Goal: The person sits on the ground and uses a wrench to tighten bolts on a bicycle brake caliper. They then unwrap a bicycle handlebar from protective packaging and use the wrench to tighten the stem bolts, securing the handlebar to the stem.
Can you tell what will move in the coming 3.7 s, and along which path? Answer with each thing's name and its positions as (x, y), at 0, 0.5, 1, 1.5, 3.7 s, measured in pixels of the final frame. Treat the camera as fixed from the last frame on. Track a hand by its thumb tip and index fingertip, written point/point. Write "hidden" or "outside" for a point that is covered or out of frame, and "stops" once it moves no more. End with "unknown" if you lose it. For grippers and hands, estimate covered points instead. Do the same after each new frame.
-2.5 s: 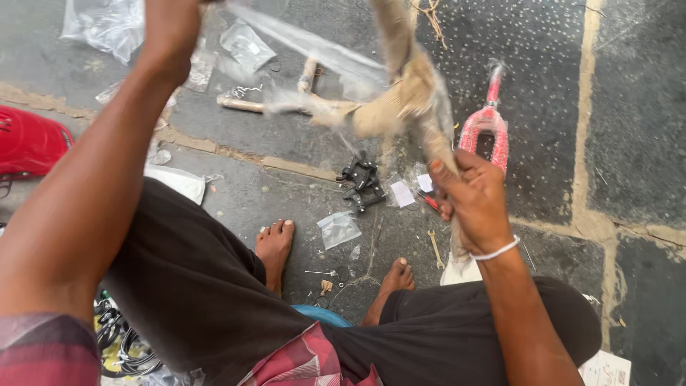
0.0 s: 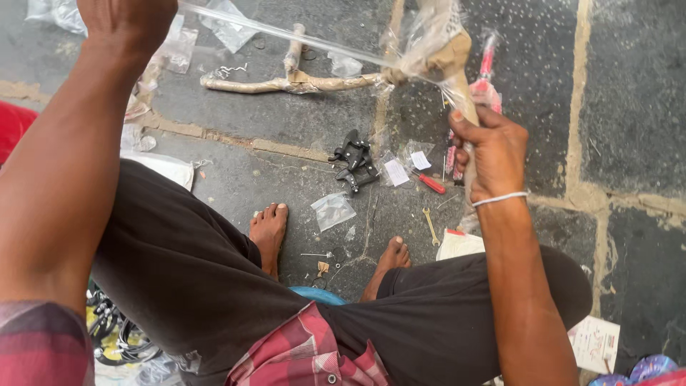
black handlebar with stem: (448, 56) (624, 71) (464, 47) (353, 30) (329, 65)
clear plastic wrap: hidden (592, 29) (437, 36) (324, 48) (327, 140)
long brown paper sleeve: (461, 96) (601, 114) (472, 92) (383, 78) (333, 140)
wound brown paper strip: (439, 59) (592, 74) (450, 51) (353, 32) (303, 81)
right hand: (453, 117)/(452, 110) (576, 128)/(572, 133) (459, 111)/(462, 107) (377, 98)/(388, 79) (344, 148)/(330, 175)

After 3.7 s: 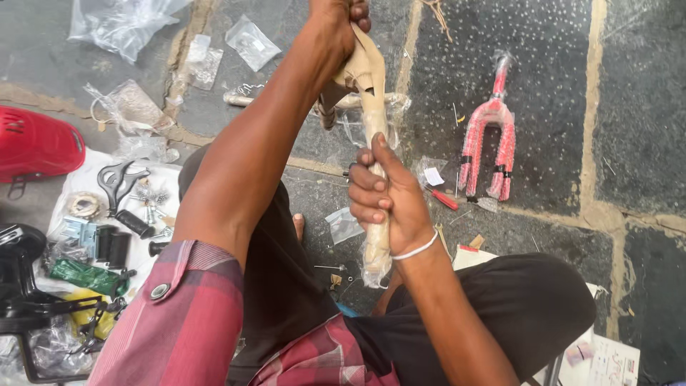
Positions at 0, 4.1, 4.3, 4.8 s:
black handlebar with stem: (364, 64) (420, 108) (424, 92) (455, 84)
long brown paper sleeve: (375, 129) (343, 148) stops
wound brown paper strip: (352, 73) (438, 110) (452, 87) (448, 88)
small brown paper piece: hidden (508, 93) (505, 65) hidden
left hand: outside (334, 8)/outside (417, 106)/(435, 68) (338, 12)/(332, 5)
right hand: (385, 137)/(371, 162) (414, 217)/(425, 218) (419, 199)/(427, 213) (455, 199)/(455, 224)

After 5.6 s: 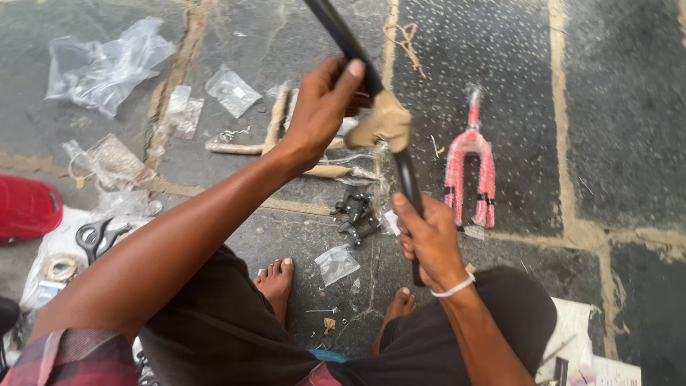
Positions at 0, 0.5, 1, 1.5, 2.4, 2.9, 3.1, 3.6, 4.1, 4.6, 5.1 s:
black handlebar with stem: (389, 120) (406, 105) (420, 154) (460, 192) (459, 180) (452, 172) (447, 175) (474, 185) (436, 188) (467, 197) (468, 195)
wound brown paper strip: (381, 123) (392, 107) (415, 153) (417, 186) (456, 153) (453, 141) (443, 148) (461, 159) (424, 166) (429, 182) (434, 178)
small brown paper piece: hidden hidden hidden (351, 142) (427, 87) (442, 58) (434, 70) (417, 97) (385, 109) (356, 145) (316, 87)
left hand: (361, 63)/(372, 76) (359, 126)/(357, 100) (393, 169)/(411, 150) (356, 96)/(377, 56) (412, 110)/(406, 74) (427, 84)/(434, 66) (408, 63)/(418, 60) (406, 136)/(416, 101) (386, 120)/(411, 112) (357, 144)/(355, 158) (352, 96)/(346, 38)
right hand: (397, 197)/(402, 217) (418, 173)/(411, 198) (431, 165)/(405, 161) (457, 174)/(460, 164) (471, 170)/(441, 173) (459, 158)/(429, 165) (454, 164)/(424, 170) (485, 174)/(459, 182) (451, 174)/(410, 194) (481, 172)/(455, 183) (489, 171)/(454, 184)

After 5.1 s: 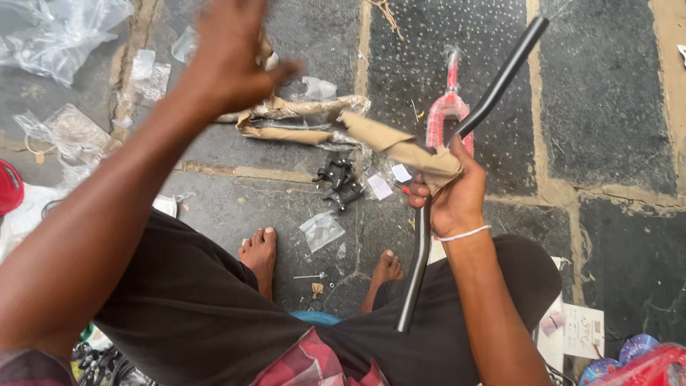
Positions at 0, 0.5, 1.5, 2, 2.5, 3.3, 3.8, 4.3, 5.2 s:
black handlebar with stem: (442, 163) (404, 123) (358, 138) (358, 100) (309, 117) (344, 156) (256, 89) (286, 104) (287, 110)
wound brown paper strip: (405, 148) (379, 121) (285, 42) (257, 62) (200, 102) stops
small brown paper piece: (265, 51) (220, 89) (220, 89) (220, 89) hidden hidden hidden hidden hidden
left hand: (309, 60)/outside (343, 90)/(335, 111) (268, 73)/(266, 74) (315, 119)/(311, 73) outside (323, 126)/(351, 150) (191, 68)/(248, 84) (215, 77)/(280, 102) (211, 81)/(273, 105)
right hand: (462, 137)/(427, 152) (420, 155)/(394, 162) (375, 196)/(374, 200) (372, 171)/(386, 187) (343, 186)/(358, 193) (362, 177)/(368, 163) (441, 145)/(453, 154) (420, 149)/(435, 130) (416, 147)/(428, 137)

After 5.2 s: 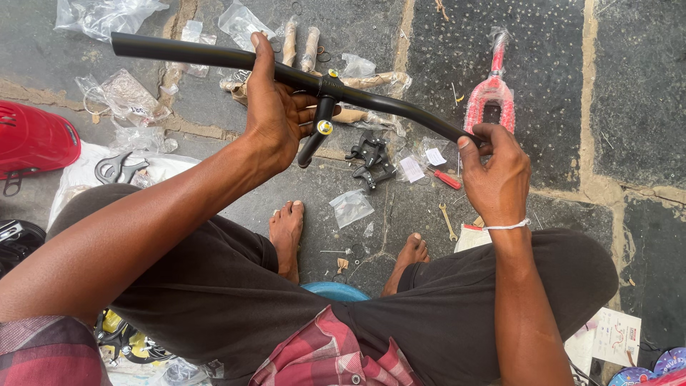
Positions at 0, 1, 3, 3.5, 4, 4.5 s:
black handlebar with stem: (330, 88) (328, 95) hidden (305, 171) (303, 161) (291, 160)
metal socket wrench: hidden hidden hidden hidden (364, 169) (381, 168)
right hand: (461, 140)/(476, 130) (449, 138)/(438, 146) (515, 290)/(518, 305) (595, 236)/(590, 248) (368, 174)/(372, 165) (379, 176)/(395, 175)

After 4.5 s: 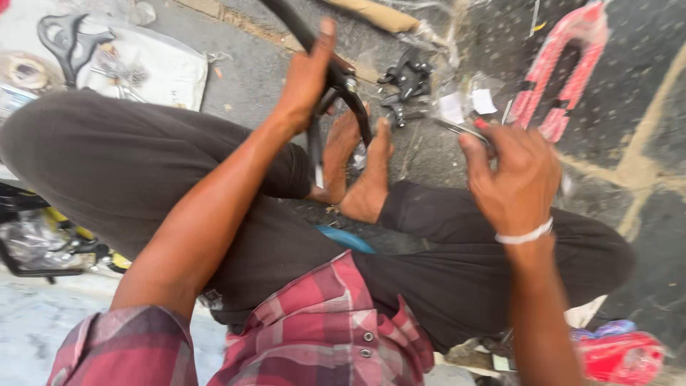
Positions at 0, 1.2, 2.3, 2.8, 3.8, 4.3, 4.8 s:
black handlebar with stem: (337, 75) (365, 119) (358, 105) (370, 117) (366, 101) (381, 124) (392, 133)
metal socket wrench: (466, 129) (406, 202) (382, 145) (389, 150) (454, 181) (400, 150) (398, 174)
left hand: (325, 33)/(344, 77) (279, 78)/(372, 102) (368, 83)/(371, 98) (382, 102)/(393, 109) (379, 77)/(390, 85) (395, 96)/(405, 105) (412, 114)/(417, 118)
right hand: (463, 139)/(480, 141) (418, 215)/(411, 218) (386, 163)/(378, 163) (390, 165)/(384, 188) (455, 194)/(489, 207) (403, 171)/(377, 196) (403, 181)/(376, 185)

